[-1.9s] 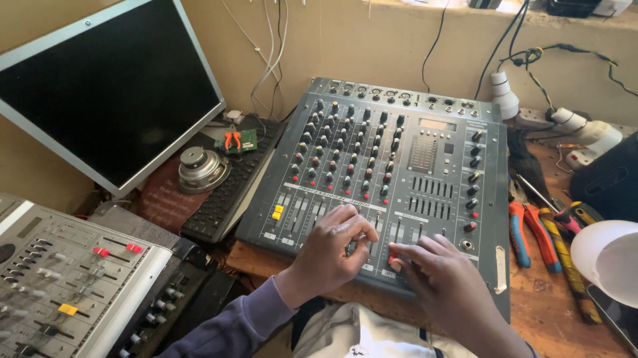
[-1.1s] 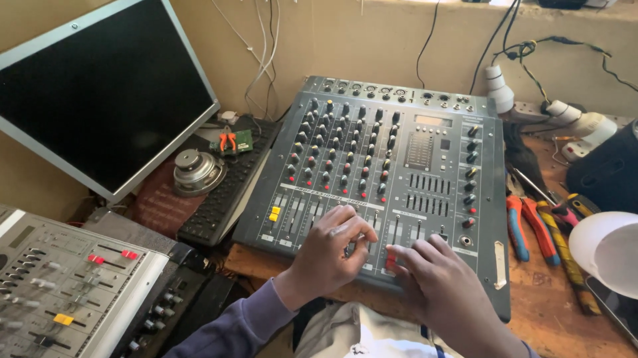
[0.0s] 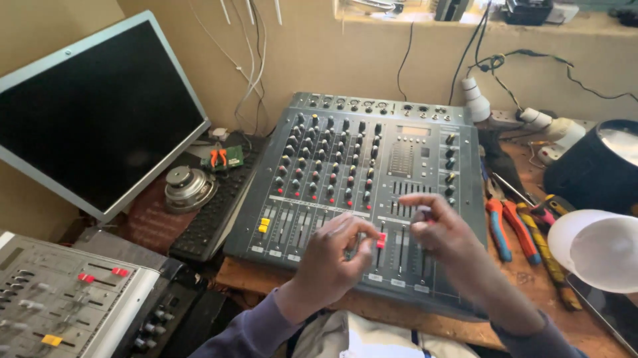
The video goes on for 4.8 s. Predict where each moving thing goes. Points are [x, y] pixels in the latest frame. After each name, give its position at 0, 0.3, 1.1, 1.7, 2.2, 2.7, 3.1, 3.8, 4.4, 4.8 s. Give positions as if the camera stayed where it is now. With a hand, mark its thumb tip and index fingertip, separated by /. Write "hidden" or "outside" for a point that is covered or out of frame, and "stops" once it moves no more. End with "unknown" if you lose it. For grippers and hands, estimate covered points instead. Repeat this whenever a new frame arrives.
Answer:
red fader cap: [381, 241] [381, 241] [381, 241] [381, 241] [381, 241] [381, 241] [381, 238] [381, 240] [379, 264] [376, 268]
red fader cap: hidden [437, 229] [416, 230] [402, 264] [400, 266] [400, 267] [399, 267] [402, 242] [400, 267] [399, 273]
yellow fader cap: hidden hidden [381, 223] hidden hidden hidden hidden hidden hidden [344, 210]
yellow fader cap: hidden [428, 231] [447, 238] hidden hidden hidden hidden hidden hidden [431, 231]
left hand: [365, 243]/[374, 241] [440, 241]/[432, 220] [419, 244]/[409, 228] [398, 270]/[388, 247] [392, 267]/[386, 251] [392, 266]/[386, 251] [391, 267]/[385, 252] [370, 246]/[380, 233] [389, 273]/[375, 261] [346, 214]/[345, 208]
right hand: [412, 229]/[400, 204] [449, 218]/[411, 203] [423, 237]/[409, 226] [414, 271]/[407, 259] [407, 273]/[401, 262] [403, 276]/[400, 263] [401, 280]/[400, 267] [400, 256]/[406, 247] [402, 285]/[400, 264] [438, 244]/[404, 213]

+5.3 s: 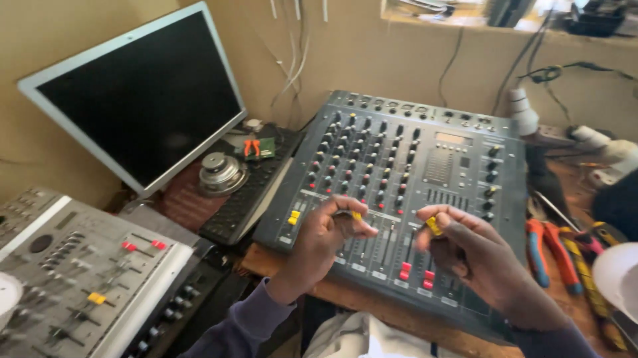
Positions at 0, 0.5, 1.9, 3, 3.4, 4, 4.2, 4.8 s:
yellow fader cap: [356, 216] [338, 239] [300, 219] [305, 225] stops
yellow fader cap: [434, 226] [414, 222] [411, 218] [409, 220] [408, 220] [342, 220] [332, 222] [329, 221]
left hand: [362, 221]/[364, 213] [339, 248]/[346, 234] [295, 232]/[307, 213] [300, 235]/[323, 208] [300, 236]/[321, 209] [310, 237]/[318, 217] [311, 234]/[316, 220] [310, 236]/[320, 210]
right hand: [439, 219]/[417, 219] [416, 229]/[395, 214] [414, 228]/[404, 211] [412, 231]/[400, 212] [412, 231]/[398, 212] [344, 230]/[339, 215] [336, 226]/[332, 220] [326, 231]/[329, 217]

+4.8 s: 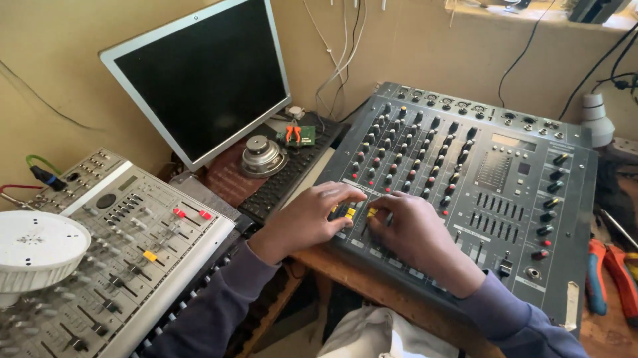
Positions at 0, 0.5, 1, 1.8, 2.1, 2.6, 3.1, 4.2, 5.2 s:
yellow fader cap: [372, 213] [370, 215] [368, 217] [380, 202] [372, 211] [369, 215] [369, 214] [365, 225] [366, 227]
left hand: [353, 225]/[367, 200] [356, 226]/[366, 204] [358, 224]/[368, 203] [380, 208]/[378, 197] [355, 202]/[360, 190] [353, 205]/[359, 196] [354, 214]/[360, 205] [363, 231]/[363, 218] [315, 201]/[331, 185]
right hand: [368, 223]/[371, 209] [368, 226]/[368, 213] [371, 221]/[365, 216] [393, 206]/[384, 209] [379, 218]/[375, 208] [376, 218]/[368, 215] [378, 217]/[371, 218] [367, 241]/[375, 243] [429, 192]/[413, 177]

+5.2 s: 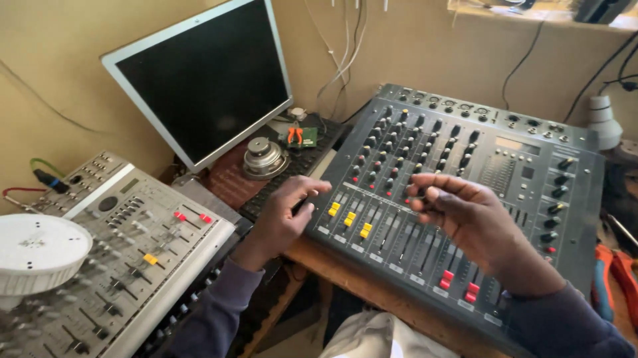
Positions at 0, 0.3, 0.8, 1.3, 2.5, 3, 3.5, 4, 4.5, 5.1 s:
yellow fader cap: [334, 209] [331, 214] [329, 218] stops
black fader cap: [423, 194] [435, 178] [445, 207] [457, 212] [424, 266] stops
left hand: [314, 204]/[331, 188] [329, 221]/[337, 210] [360, 239]/[371, 220] [430, 248]/[436, 233] [398, 246]/[404, 246] [397, 252]/[403, 249] [397, 254]/[403, 250] [413, 272]/[414, 263] [419, 274]/[420, 255] [415, 264]/[420, 265]
right hand: [429, 196]/[412, 180] [442, 181]/[432, 161] [448, 218]/[446, 206] [462, 221]/[457, 205] [419, 280]/[425, 278] [429, 272]/[432, 276] [429, 269]/[423, 266] [425, 273]/[424, 271] [425, 274]/[425, 271] [424, 279]/[423, 279]

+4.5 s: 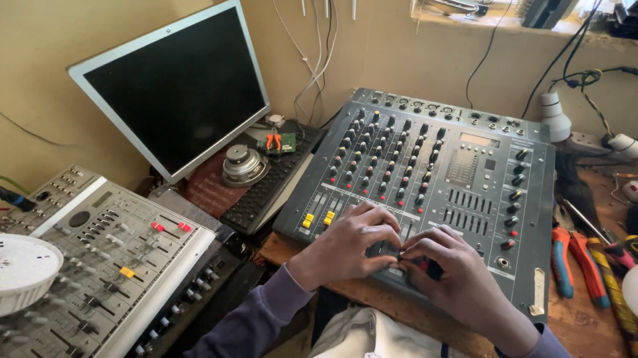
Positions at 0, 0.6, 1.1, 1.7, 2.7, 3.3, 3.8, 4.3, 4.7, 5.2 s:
left hand: [398, 264]/[398, 246] [394, 256]/[398, 256] [404, 275]/[400, 253] [416, 255]/[415, 242] [428, 269]/[414, 263] [522, 226]/[534, 230] [523, 255]/[535, 251] [526, 228]/[535, 220] [516, 203]/[539, 197] [524, 208]/[528, 201]
right hand: [403, 263]/[403, 261] [403, 268]/[401, 268] [400, 276]/[405, 270] [547, 229]/[543, 219] [534, 234]/[532, 223] [552, 234]/[563, 200] stops

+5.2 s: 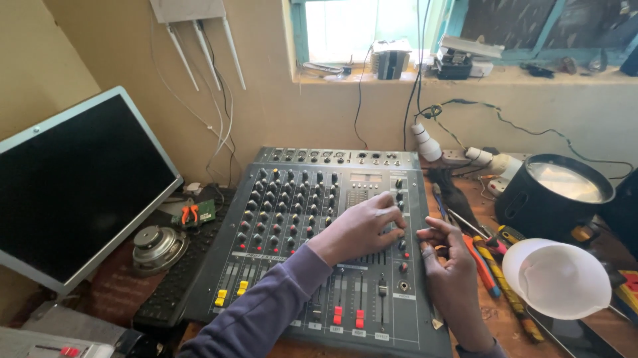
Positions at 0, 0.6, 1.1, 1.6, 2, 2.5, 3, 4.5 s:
left hand: [400, 233]/[403, 226] [402, 219]/[402, 216] [405, 205]/[406, 205] [404, 210]/[405, 202] [400, 210]/[407, 197] [401, 211]/[406, 201] [368, 187]/[365, 176] [263, 162]/[262, 190]
right hand: [428, 247]/[427, 221] [429, 247]/[427, 222] [428, 247]/[426, 223] [467, 240]/[469, 217] [456, 292]/[442, 283] [430, 300]/[438, 308] [430, 235]/[430, 227] [420, 204]/[433, 195]

